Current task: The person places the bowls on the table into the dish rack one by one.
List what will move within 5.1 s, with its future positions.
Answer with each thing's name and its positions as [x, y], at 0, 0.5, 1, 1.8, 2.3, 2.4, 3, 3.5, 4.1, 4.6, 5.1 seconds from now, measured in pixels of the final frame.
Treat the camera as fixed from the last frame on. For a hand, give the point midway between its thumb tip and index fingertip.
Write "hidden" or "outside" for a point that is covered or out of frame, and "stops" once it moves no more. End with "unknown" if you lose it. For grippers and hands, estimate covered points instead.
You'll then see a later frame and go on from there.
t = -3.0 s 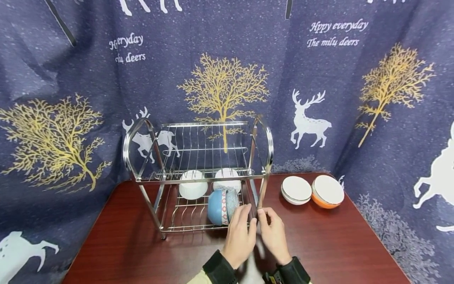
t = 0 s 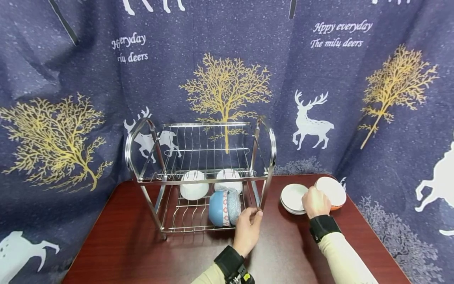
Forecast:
pale green bowl with dark rim: [294, 196] [294, 197] [294, 197] [295, 195] [289, 210] [288, 213] [277, 229] [266, 237] [254, 237] [237, 233] [218, 219]
left hand: [261, 213] [261, 213] [261, 213] [261, 213] [261, 214] [260, 214] [259, 225] [253, 236] [242, 235] [223, 232] [204, 222]
right hand: [311, 196] [311, 193] [312, 195] [312, 187] [303, 198] [302, 201] [288, 213] [276, 221] [266, 220] [266, 209] [261, 211]

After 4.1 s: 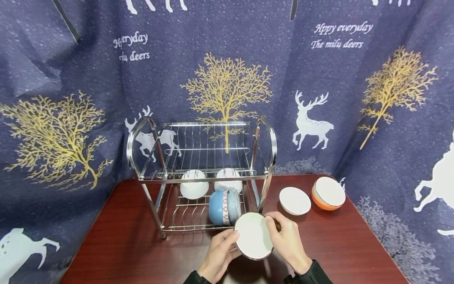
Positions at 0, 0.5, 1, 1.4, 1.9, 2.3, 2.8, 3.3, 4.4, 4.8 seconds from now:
pale green bowl with dark rim: [254, 236] [236, 231] [217, 218] [205, 205] [196, 203] [201, 206] [206, 207] stops
left hand: [241, 234] [223, 231] [204, 221] [192, 210] [189, 206] [198, 209] [204, 210] [204, 209] [204, 206] [219, 206]
right hand: [266, 219] [266, 208] [261, 210] stops

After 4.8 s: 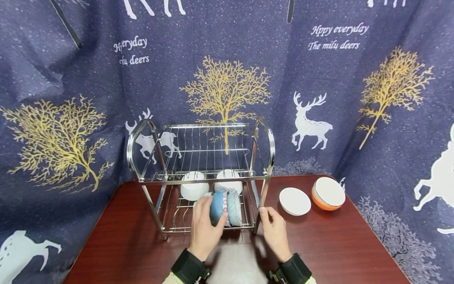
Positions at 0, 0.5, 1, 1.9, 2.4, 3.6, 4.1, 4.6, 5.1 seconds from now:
left hand: [218, 206] [241, 212] [254, 216] [257, 212] stops
right hand: [259, 212] [260, 213] [261, 213] [261, 212] [261, 211] [309, 206] [301, 209] stops

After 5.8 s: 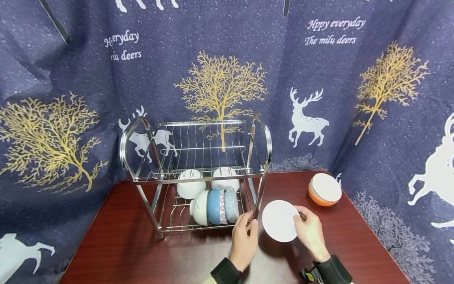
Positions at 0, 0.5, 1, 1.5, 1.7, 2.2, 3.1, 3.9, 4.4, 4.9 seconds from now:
plain white bowl: [281, 221] [276, 232] [265, 239] [254, 241] [248, 240] [224, 224] [178, 206] [190, 207] stops
left hand: [254, 216] [254, 231] [250, 238] [239, 242] [233, 241] [208, 230] [177, 214] [190, 213] stops
right hand: [295, 212] [289, 219] [276, 225] [265, 228] [260, 224] [260, 210] stops

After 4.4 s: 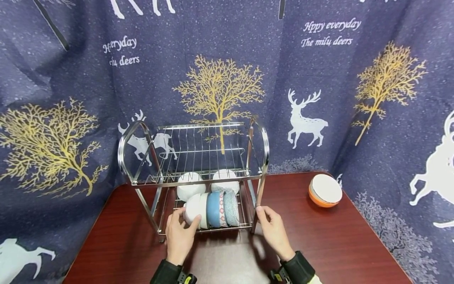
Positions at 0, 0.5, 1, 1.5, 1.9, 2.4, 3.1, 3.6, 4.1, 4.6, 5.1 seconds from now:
left hand: [191, 214] [187, 213] [184, 212] [193, 208] [211, 207] [240, 206] [255, 207] [258, 208] [258, 211] stops
right hand: [255, 211] [255, 211] [255, 211] [255, 211] [255, 212] [255, 213] [255, 214] [260, 213] [297, 194] [329, 183] [342, 196]

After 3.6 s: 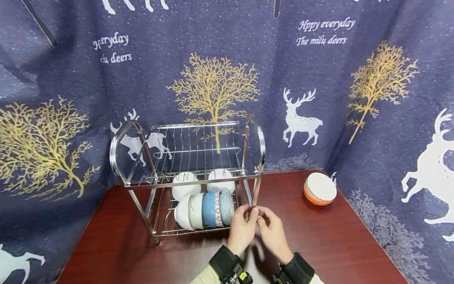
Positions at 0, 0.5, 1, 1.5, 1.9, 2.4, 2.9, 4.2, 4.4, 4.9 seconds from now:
white bowl with thin patterned rim: [321, 187] [321, 187] [321, 187] [320, 187] [321, 188] [320, 187] [320, 188] [288, 201] [284, 207] [279, 220]
right hand: [256, 213] [292, 193] [324, 182] [337, 194] [335, 198] [339, 191] [339, 188] [303, 194] [297, 197] [291, 208]

